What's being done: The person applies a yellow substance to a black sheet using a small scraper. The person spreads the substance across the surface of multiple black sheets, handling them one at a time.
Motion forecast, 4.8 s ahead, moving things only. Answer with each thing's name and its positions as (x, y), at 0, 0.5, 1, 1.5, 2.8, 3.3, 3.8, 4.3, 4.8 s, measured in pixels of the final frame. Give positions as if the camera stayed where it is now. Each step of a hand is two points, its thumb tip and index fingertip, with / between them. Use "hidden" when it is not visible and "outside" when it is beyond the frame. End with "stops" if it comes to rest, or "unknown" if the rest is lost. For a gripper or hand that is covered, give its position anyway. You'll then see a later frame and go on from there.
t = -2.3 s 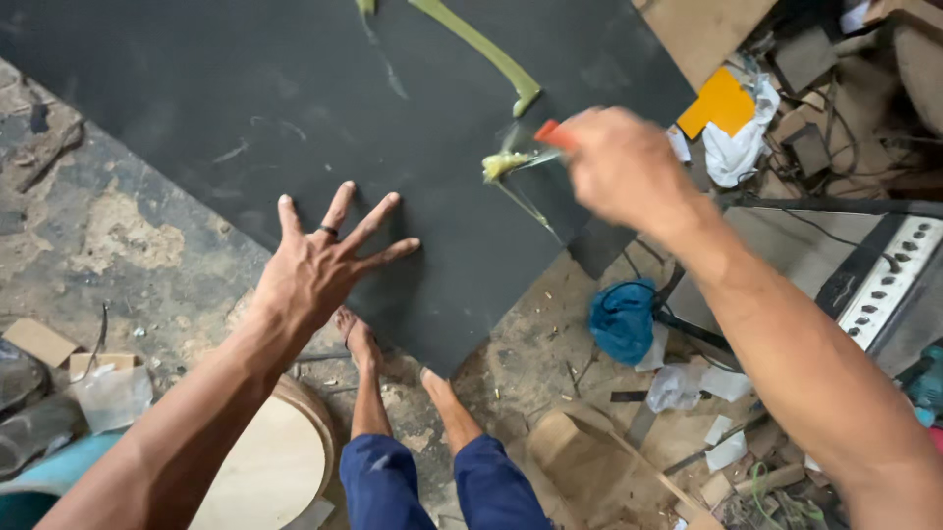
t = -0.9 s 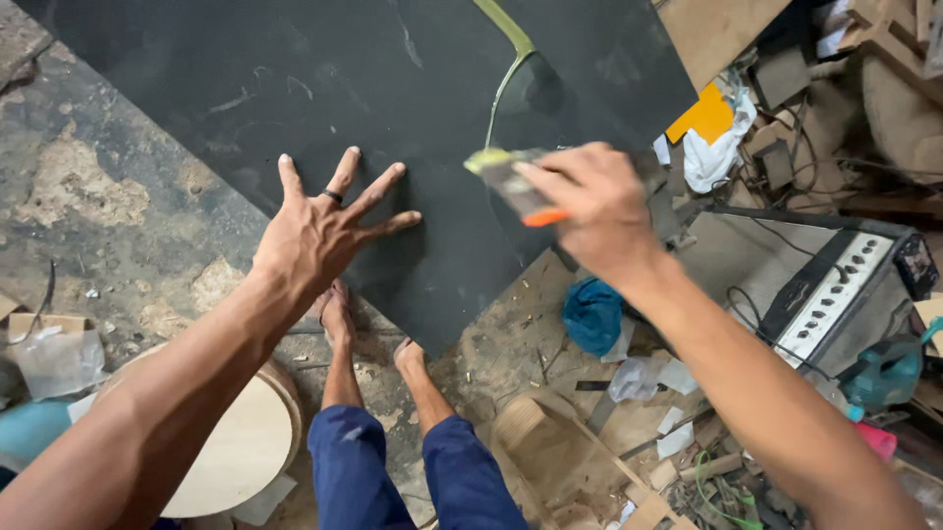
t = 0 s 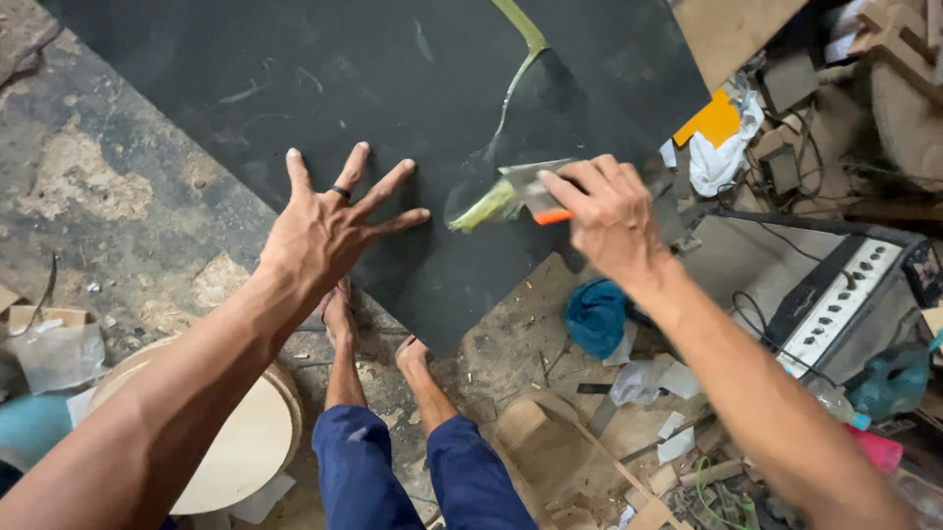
metal scraper with orange handle: (541, 191) (520, 182) (530, 317) (504, 182) (469, 245) (438, 286) (435, 298) stops
black sheet with yellow glue: (398, 118) (407, 133) (404, 128) (398, 126) (392, 127) (384, 126) (398, 177) (396, 173) (396, 181)
left hand: (337, 241)/(429, 218) (340, 246)/(426, 217) (341, 242)/(427, 214) (345, 233)/(411, 206) (372, 238)/(410, 210) (350, 231)/(397, 214) (334, 256)/(380, 241) (315, 264)/(342, 262) (309, 267)/(342, 263)
right hand: (585, 198)/(549, 179) (544, 210)/(530, 205) (583, 312)/(527, 326) (525, 206)/(515, 184) (497, 276)/(476, 244) (485, 322)/(446, 280) (473, 320)/(446, 294) stops

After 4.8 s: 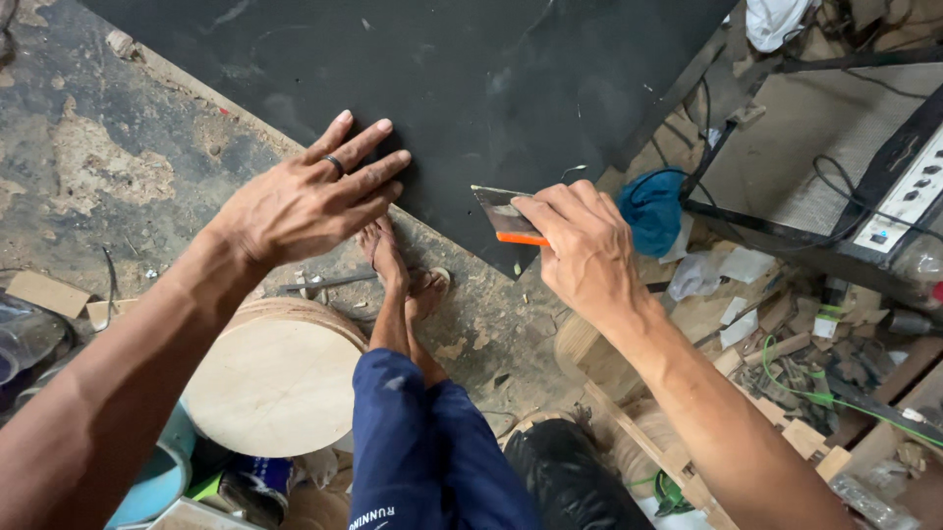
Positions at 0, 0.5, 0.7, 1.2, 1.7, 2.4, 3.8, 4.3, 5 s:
metal scraper with orange handle: (510, 216) (499, 300) (475, 366) (478, 127) (600, 169) (468, 125) outside (432, 81) outside
black sheet with yellow glue: (442, 81) (431, 73) (417, 47) outside outside outside outside outside outside
left hand: (366, 205)/(400, 195) (377, 197)/(392, 198) (369, 195)/(388, 193) (372, 197)/(383, 164) (359, 153)/(375, 121) (363, 165)/(386, 120) (245, 54)/(305, 32) (262, 117)/(322, 39) (149, 29)/outside
right hand: (554, 236)/(522, 209) (524, 305)/(506, 294) (520, 384)/(480, 358) (506, 147)/(487, 117) (598, 183)/(596, 201) (503, 182)/(475, 126) outside (454, 122)/(428, 79) outside

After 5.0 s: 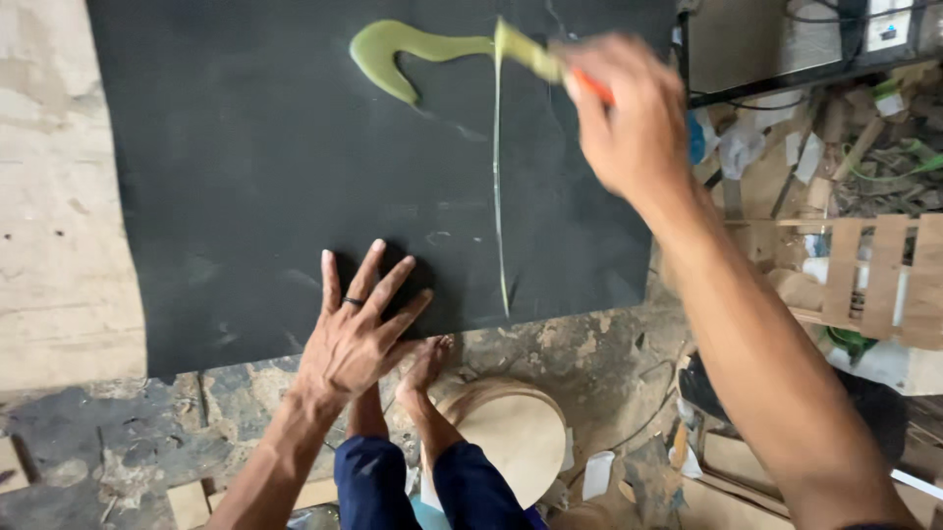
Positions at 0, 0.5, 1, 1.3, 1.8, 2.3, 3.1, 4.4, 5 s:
metal scraper with orange handle: (567, 71) (540, 34) (484, 40) (482, 266) (501, 205) (472, 25) (421, 375) (384, 164) (352, 215)
black sheet with yellow glue: (383, 162) (372, 117) (372, 124) (372, 145) (371, 152) (353, 106) (369, 156) (331, 106) (342, 134)
left hand: (431, 351)/(428, 299) (406, 341)/(414, 290) (405, 330)/(415, 289) (411, 339)/(419, 291) (367, 361)/(370, 301) (326, 351)/(332, 291) (328, 355)/(340, 297) (249, 360)/(251, 305) (251, 363)/(254, 306)
right hand: (579, 80)/(558, 58) (536, 64)/(534, 78) (504, 52)/(486, 43) (515, 273)/(482, 267) (520, 218)/(496, 222) (480, 60)/(494, 72) (450, 383)/(421, 368) (417, 194)/(382, 170) (385, 240)/(349, 212)

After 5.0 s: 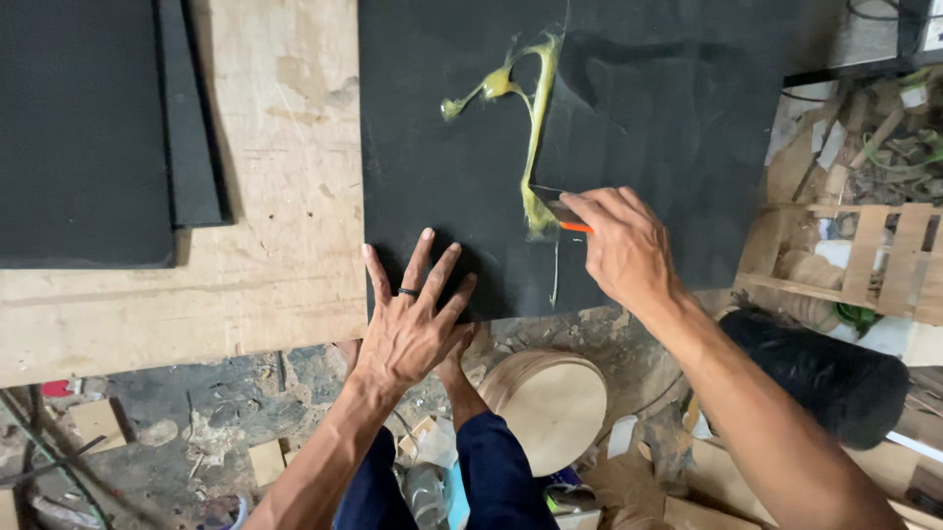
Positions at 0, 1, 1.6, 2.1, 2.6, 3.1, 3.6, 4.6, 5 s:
metal scraper with orange handle: (564, 211) (539, 372) (490, 144) (545, 93) (545, 162) outside (529, 162) (458, 183) (476, 140)
left hand: (468, 337)/(475, 288) (475, 334)/(484, 256) (457, 334)/(443, 272) (454, 331)/(435, 262) (450, 339)/(447, 265) (456, 330)/(438, 259) (439, 337)/(439, 267) (409, 351)/(416, 279) (401, 346)/(411, 279)
right hand: (593, 234)/(564, 208) (574, 383)/(546, 376) (546, 159)/(493, 133) (577, 118)/(551, 95) (568, 197)/(555, 179) (583, 23)/(583, 20) (542, 182)/(537, 176) (497, 200)/(456, 170) (511, 173)/(478, 138)

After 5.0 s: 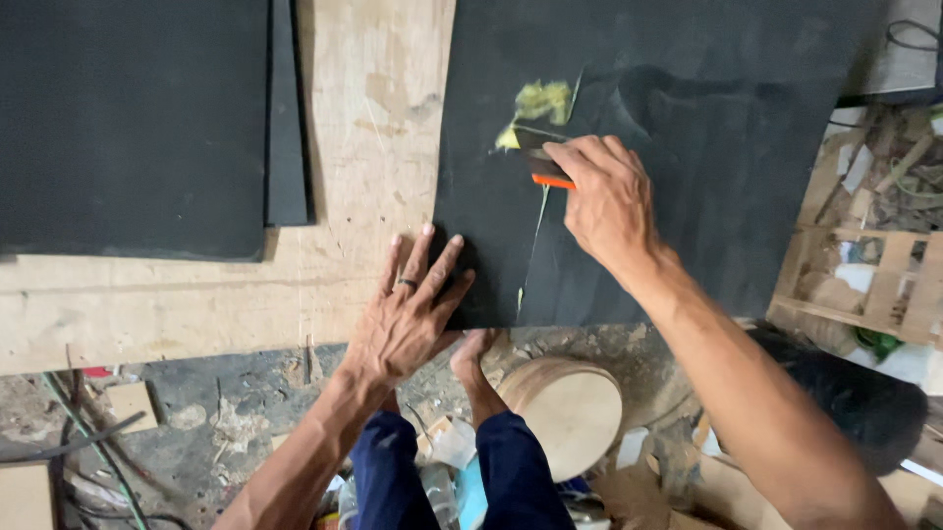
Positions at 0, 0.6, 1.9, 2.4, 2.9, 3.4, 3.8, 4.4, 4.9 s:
metal scraper with orange handle: (545, 159) (516, 323) (670, 372) (899, 306) outside (898, 260) (808, 320) (777, 325) (727, 358)
black sheet with yellow glue: (637, 147) (633, 163) (662, 129) (688, 124) (715, 109) (710, 113) (684, 131) (675, 146) (656, 146)
left hand: (457, 348)/(473, 285) (443, 346)/(462, 277) (464, 137)/(441, 141) (503, 142)/(482, 187) (665, 319)/(663, 320) (663, 333)/(661, 316) (719, 322)/(728, 303) (722, 326)/(722, 313) (722, 329)/(719, 320)
right hand: (575, 191)/(547, 157) (553, 344)/(520, 321) (685, 389)/(675, 380) (913, 323)/(912, 318) outside (915, 275)/(915, 284) (816, 334)/(817, 348) (788, 351)/(780, 357) (752, 373)/(738, 365)

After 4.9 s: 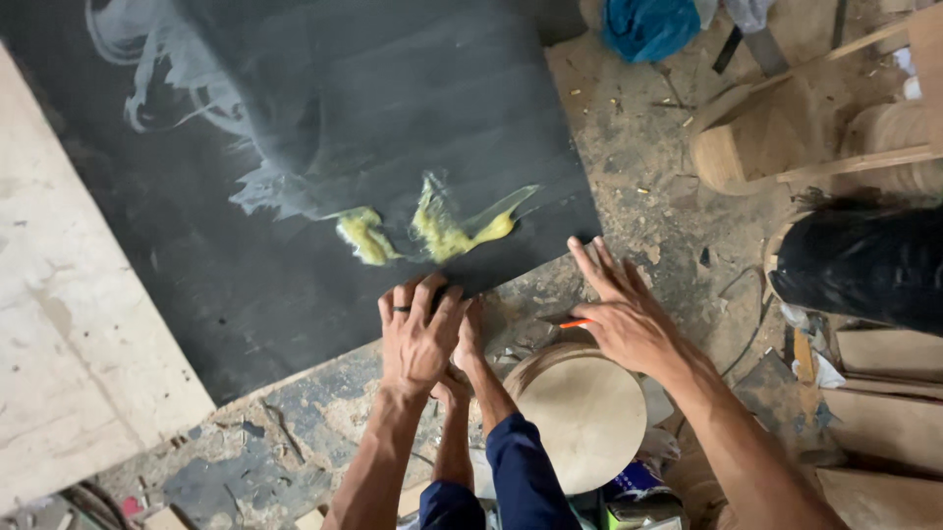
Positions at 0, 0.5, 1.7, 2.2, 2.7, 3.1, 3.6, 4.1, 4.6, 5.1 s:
metal scraper with orange handle: (557, 324) (578, 278) (591, 219) (649, 220) (590, 216) (525, 201) (595, 299) (528, 219) (460, 223) (542, 307)
black sheet with yellow glue: (302, 140) (325, 147) (343, 226) (349, 217) (345, 225) (342, 232) (349, 235) (350, 230) (339, 216) (344, 224)
left hand: (467, 309)/(459, 300) (453, 315)/(455, 302) (460, 307)/(467, 304) (463, 302)/(468, 303) (458, 307)/(465, 307) (450, 311)/(459, 312) (455, 307)/(461, 307) (448, 316)/(455, 312) (442, 320)/(450, 316) (439, 322)/(450, 316)
right hand: (592, 331)/(578, 326) (640, 282)/(583, 283) (641, 207)/(594, 219) (681, 216)/(651, 224) (629, 221)/(583, 220) (560, 212)/(537, 206) (630, 286)/(600, 298) (556, 214)/(511, 218) (492, 250)/(486, 241) (581, 307)/(551, 315)

